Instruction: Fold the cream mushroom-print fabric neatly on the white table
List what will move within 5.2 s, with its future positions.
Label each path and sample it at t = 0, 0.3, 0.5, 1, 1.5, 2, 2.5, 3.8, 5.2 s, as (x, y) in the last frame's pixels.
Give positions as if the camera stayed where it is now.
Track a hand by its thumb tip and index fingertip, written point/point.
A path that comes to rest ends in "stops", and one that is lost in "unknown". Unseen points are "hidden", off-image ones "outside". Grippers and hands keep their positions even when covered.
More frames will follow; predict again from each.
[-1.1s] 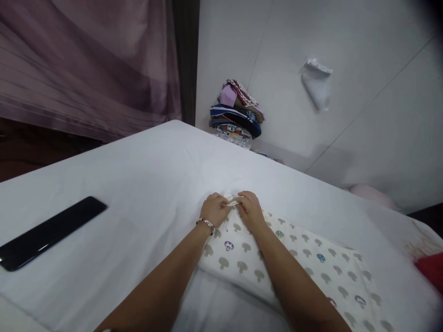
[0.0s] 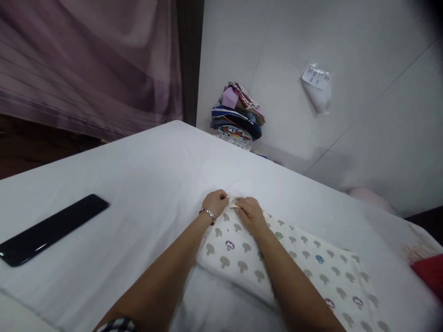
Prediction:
left hand: (228, 199)/(228, 200) (231, 199)/(230, 200) (230, 199)/(231, 199) (234, 198)/(232, 200) (229, 201)/(227, 203) (226, 207)/(223, 201) (217, 218)/(214, 218) (219, 217)/(215, 216) (221, 209)/(219, 209)
right hand: (238, 208)/(234, 206) (237, 202)/(233, 200) (237, 199)/(233, 195) stops

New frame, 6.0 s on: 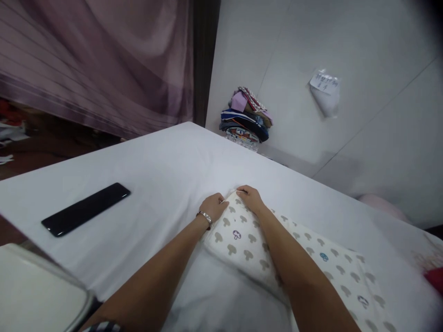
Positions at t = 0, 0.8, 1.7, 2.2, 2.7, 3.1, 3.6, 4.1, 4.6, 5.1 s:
cream mushroom-print fabric: (289, 257) (284, 256) (277, 246) (275, 241) (274, 244) stops
left hand: (228, 203)/(225, 205) (235, 212)/(237, 201) (254, 207)/(251, 198) (252, 208)/(246, 193) stops
right hand: (238, 193)/(237, 191) (237, 193)/(238, 187) (248, 209)/(250, 194) (355, 250)/(352, 241) (349, 249)/(341, 242) (344, 246)/(338, 244) (347, 246)/(343, 246) (346, 250)/(343, 252) (342, 251)/(336, 248) (341, 247)/(335, 245)

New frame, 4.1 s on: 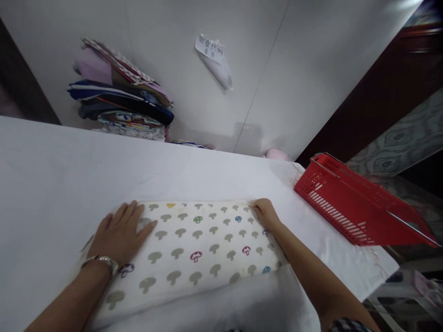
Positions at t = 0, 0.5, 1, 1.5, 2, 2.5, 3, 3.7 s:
right hand: (254, 207)/(253, 209) (251, 209)/(248, 209) (251, 206)/(248, 207) (251, 206)/(249, 207) (250, 205)/(250, 208) (251, 201)/(248, 202) (250, 201)/(245, 201) (253, 203)/(248, 195)

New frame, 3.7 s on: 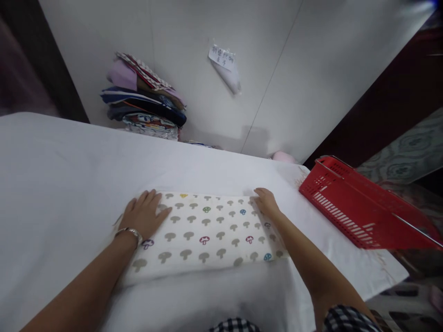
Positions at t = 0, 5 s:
cream mushroom-print fabric: (205, 231) (184, 207)
right hand: (257, 199)/(253, 192) (236, 243)/(241, 233)

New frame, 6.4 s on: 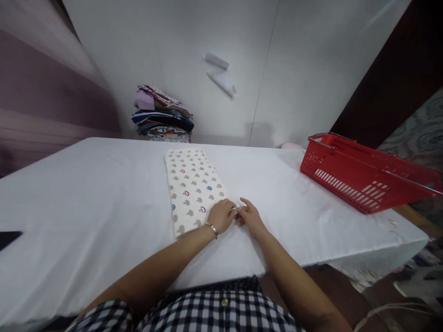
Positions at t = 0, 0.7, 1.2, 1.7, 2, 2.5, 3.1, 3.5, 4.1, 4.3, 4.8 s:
left hand: (235, 209)/(235, 211) (232, 206)/(233, 209) (223, 193)/(229, 193) (227, 191)/(230, 191) (235, 214)/(232, 207) (233, 209)/(232, 209) (233, 206)/(231, 209) (233, 204)/(231, 208) (234, 211)/(235, 211) (234, 217)/(237, 213) (210, 217)/(211, 216)

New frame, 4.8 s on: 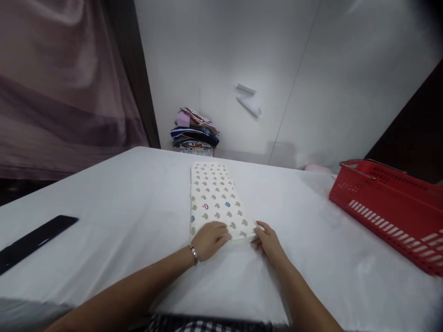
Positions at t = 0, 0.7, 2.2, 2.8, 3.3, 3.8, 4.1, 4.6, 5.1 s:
left hand: (227, 236)/(228, 234) (204, 218)/(204, 207) (202, 178)/(198, 175) (205, 174)/(200, 169) (204, 174)/(200, 170) (197, 219)/(203, 210) (193, 258)/(207, 242) (187, 255)/(212, 241) (198, 242)/(210, 230)
right hand: (255, 227)/(256, 223) (249, 226)/(249, 216) (218, 199)/(222, 189) (217, 187)/(222, 180) (222, 185)/(226, 179) (246, 234)/(247, 218) (257, 248)/(251, 229) (258, 239)/(244, 231) (257, 235)/(241, 230)

